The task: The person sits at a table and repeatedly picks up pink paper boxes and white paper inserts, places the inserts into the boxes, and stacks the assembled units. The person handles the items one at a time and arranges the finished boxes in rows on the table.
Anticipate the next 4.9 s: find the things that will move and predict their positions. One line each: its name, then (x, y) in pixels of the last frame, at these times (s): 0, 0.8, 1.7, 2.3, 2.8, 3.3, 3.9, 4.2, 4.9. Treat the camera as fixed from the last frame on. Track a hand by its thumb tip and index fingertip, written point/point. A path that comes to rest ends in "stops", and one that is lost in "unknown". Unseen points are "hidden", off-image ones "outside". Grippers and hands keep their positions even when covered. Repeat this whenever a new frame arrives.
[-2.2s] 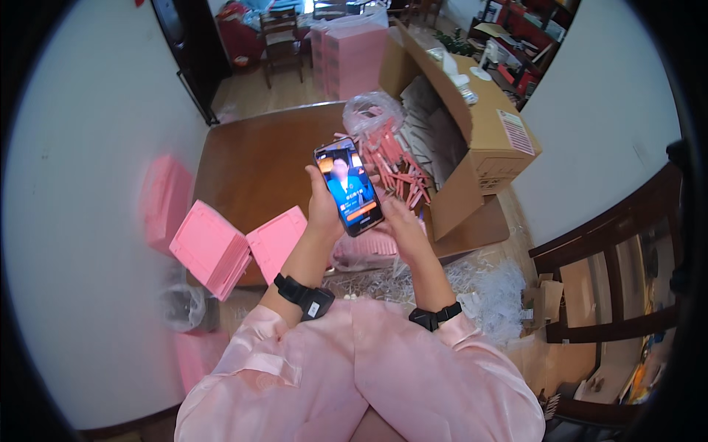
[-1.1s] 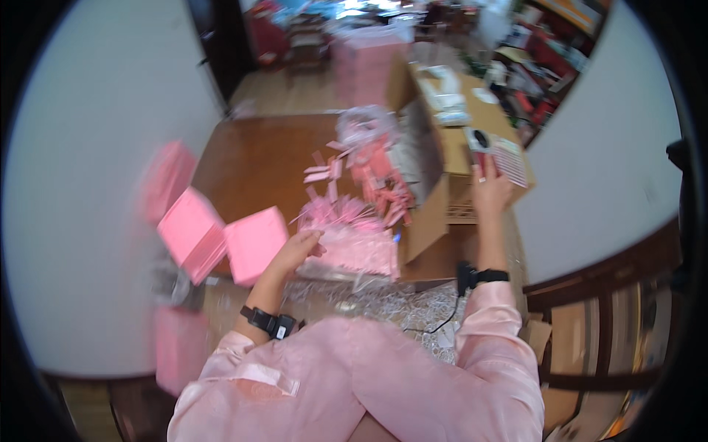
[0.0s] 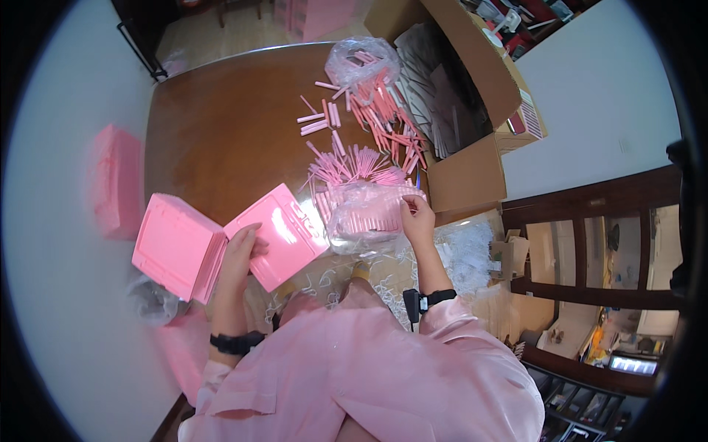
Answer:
left hand: (251, 231)/(260, 226) (238, 237)/(247, 231) (240, 230)/(251, 225) (224, 241)/(235, 236) (238, 234)/(247, 228) (249, 224)/(257, 218) (248, 232)/(256, 227) (244, 237)/(253, 231) (224, 248)/(236, 241)
right hand: (403, 202)/(405, 197) (442, 122)/(444, 125) (417, 137)/(414, 138) (396, 152)/(395, 156) (460, 112)/(452, 114) (454, 122)/(447, 120) (443, 115)/(443, 125) (443, 114)/(445, 121) (379, 162)/(371, 163)

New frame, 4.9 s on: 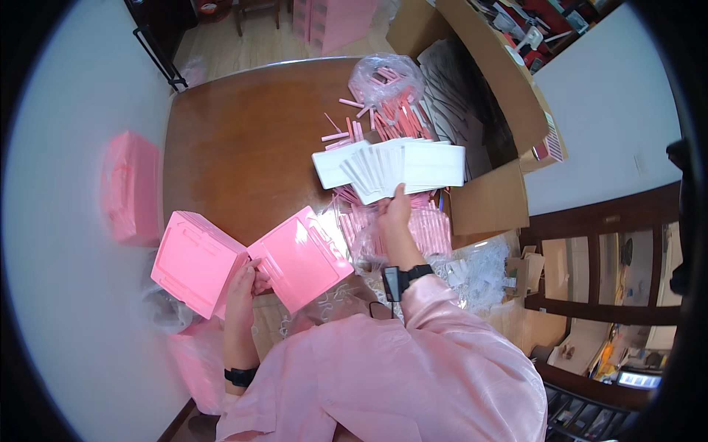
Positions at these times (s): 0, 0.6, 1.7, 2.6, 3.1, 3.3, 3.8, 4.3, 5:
stack of white cards: (389, 168) (373, 182) stops
dark tweezers: hidden hidden hidden hidden (362, 221) (360, 227) (367, 275) (394, 226) (365, 244)
white-backed eyelash card: hidden hidden hidden (366, 210) (355, 279) (353, 285) (314, 263) (329, 298) (321, 294)
left hand: (248, 268)/(259, 261) (261, 261)/(273, 254) (267, 294)/(272, 284) (392, 239)/(342, 160) (313, 285)/(337, 192) (312, 289)/(343, 200) (249, 255)/(297, 183) (247, 297)/(319, 195) (251, 273)/(323, 205)
right hand: (403, 183)/(396, 184) (424, 199)/(427, 204) (394, 199)/(398, 163) (371, 258)/(366, 176) (374, 233)/(368, 224) (371, 235)/(370, 229) (375, 279)/(379, 274) (395, 235)/(395, 231) (371, 253)/(379, 249)

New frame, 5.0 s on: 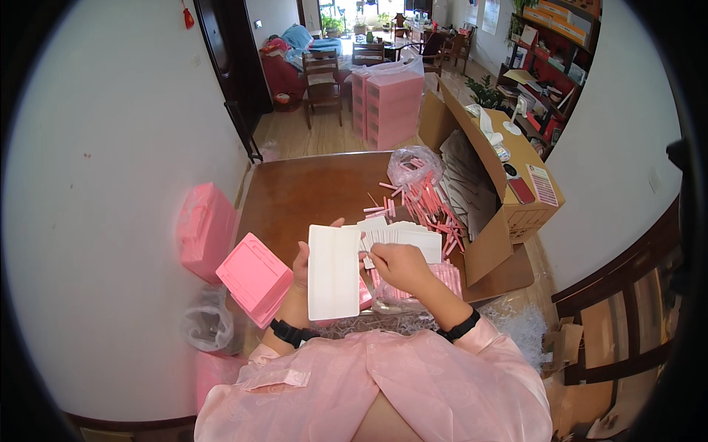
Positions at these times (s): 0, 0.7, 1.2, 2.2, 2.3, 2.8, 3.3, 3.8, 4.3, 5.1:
dark tweezers: (368, 251) (368, 272) (367, 284) (363, 266) (360, 268) (361, 284) (362, 299) (373, 265) (343, 248) (338, 258)
white-backed eyelash card: (334, 272) (323, 260) (333, 261) (366, 293) (363, 295) (310, 284) (331, 288) (337, 266) (335, 282) (338, 289)
pink box tray: (364, 293) (364, 293) (364, 293) (364, 293) (364, 293) (364, 293) (364, 293) (364, 293) (364, 293) (312, 272)
left hand: (296, 239)/(345, 221) (291, 234)/(320, 213) (301, 234)/(325, 214) (351, 264)/(366, 250) (347, 265)/(361, 251) (283, 247)/(285, 243) (324, 253)/(315, 259) (295, 263)/(328, 275) (337, 324)/(312, 304) (337, 322)/(330, 306)
right hand: (371, 255)/(379, 258) (407, 311)/(410, 310) (360, 293)/(367, 284) (362, 267)/(361, 273) (360, 271)/(361, 279) (410, 338)/(418, 330) (352, 302)/(353, 300) (357, 269)/(358, 256) (338, 256)/(334, 248) (341, 265)/(336, 259)

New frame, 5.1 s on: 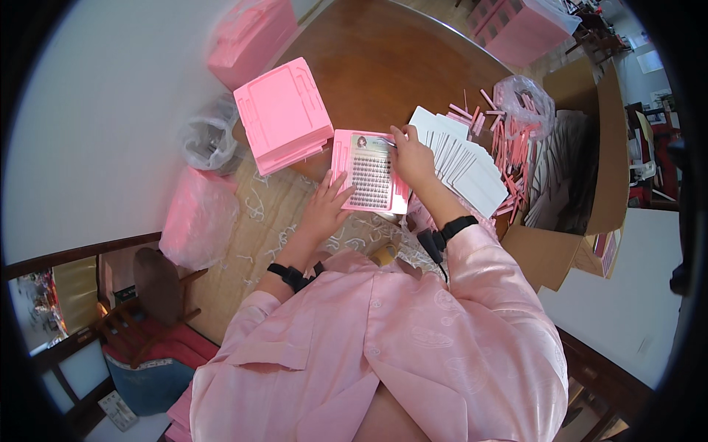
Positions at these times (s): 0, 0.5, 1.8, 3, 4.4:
dark tweezers: (394, 140) (407, 172) (475, 176) (474, 171) (454, 190)
white-backed eyelash card: (372, 171) (372, 171) (363, 56) stops
pink box tray: (372, 172) (372, 173) (362, 57) stops
white-backed eyelash card: hidden hidden hidden (441, 201) (398, 218)
left hand: (350, 211)/(353, 188) (344, 180)/(336, 166) (346, 163)/(352, 158) (439, 175)/(470, 135) (385, 175)/(437, 156)
right hand: (392, 150)/(391, 140) (396, 177)/(410, 177) (461, 192)/(483, 170) (463, 169)/(460, 165) (449, 193)/(447, 186)

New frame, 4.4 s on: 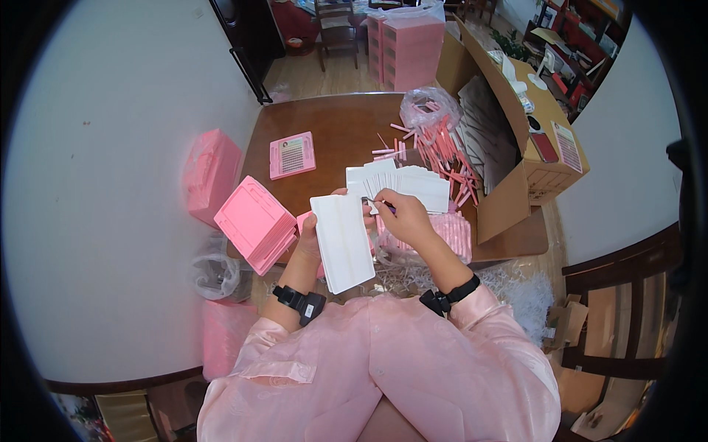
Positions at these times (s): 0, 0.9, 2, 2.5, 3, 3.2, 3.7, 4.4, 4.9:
dark tweezers: (381, 203) (375, 208) hidden (386, 239) (383, 211) (363, 217) (348, 234) (367, 230) (354, 237)
white-backed eyelash card: (344, 242) (337, 243) (334, 240) (316, 217) (319, 228) (327, 235) (318, 243) (342, 238) (340, 240)
left hand: (313, 215)/(350, 188) (301, 212)/(338, 191) (303, 212)/(323, 197) (279, 195)/(292, 205) (330, 240)/(303, 197) (336, 252)/(311, 206) (307, 218)/(301, 214) (300, 243)/(297, 238) (306, 245)/(306, 240)
right hand: (377, 207)/(376, 204) (371, 214)/(371, 211) (357, 250)/(358, 255) (380, 254)/(389, 247) (367, 220)/(372, 224) (350, 223)/(355, 231) (336, 251)/(341, 250) (359, 242)/(365, 244) (356, 240)/(358, 235)

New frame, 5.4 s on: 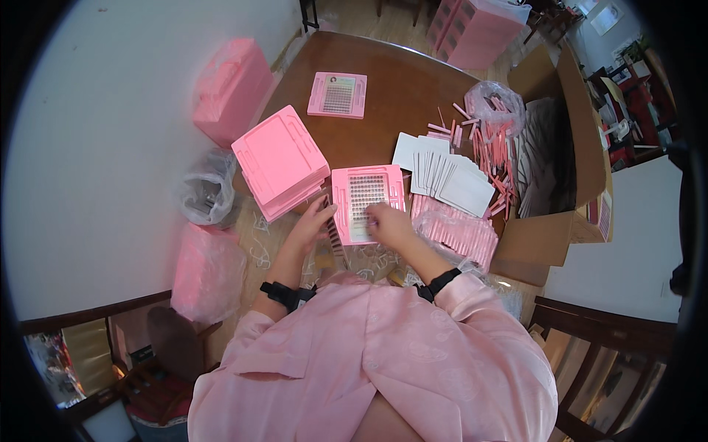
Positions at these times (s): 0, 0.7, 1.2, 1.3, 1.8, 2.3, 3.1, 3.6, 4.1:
dark tweezers: (374, 219) (429, 159) (404, 109) (400, 117) (374, 180) (412, 251) (421, 206) (405, 244) hidden
white-backed eyelash card: (368, 203) (382, 157) (409, 98) stops
pink box tray: (370, 203) (382, 157) (408, 97) stops
white-backed eyelash card: (333, 230) (328, 224) (295, 237) (291, 235) (357, 211) (361, 201) (386, 232) (369, 223) (375, 227)
left hand: (334, 204)/(330, 198) (315, 196)/(323, 192) (274, 210)/(282, 200) (271, 208)/(279, 195) (331, 177)/(355, 157) (332, 169)/(353, 150) (367, 192)/(395, 172) (347, 186)/(373, 169) (355, 193)/(376, 176)
right hand: (375, 222)/(374, 214) (418, 160)/(417, 156) (392, 99)/(391, 103) (375, 102)/(374, 105) (371, 182)/(370, 184) (419, 264)/(419, 264) (417, 207)/(417, 207) (417, 252)/(417, 251) (393, 240)/(389, 243)

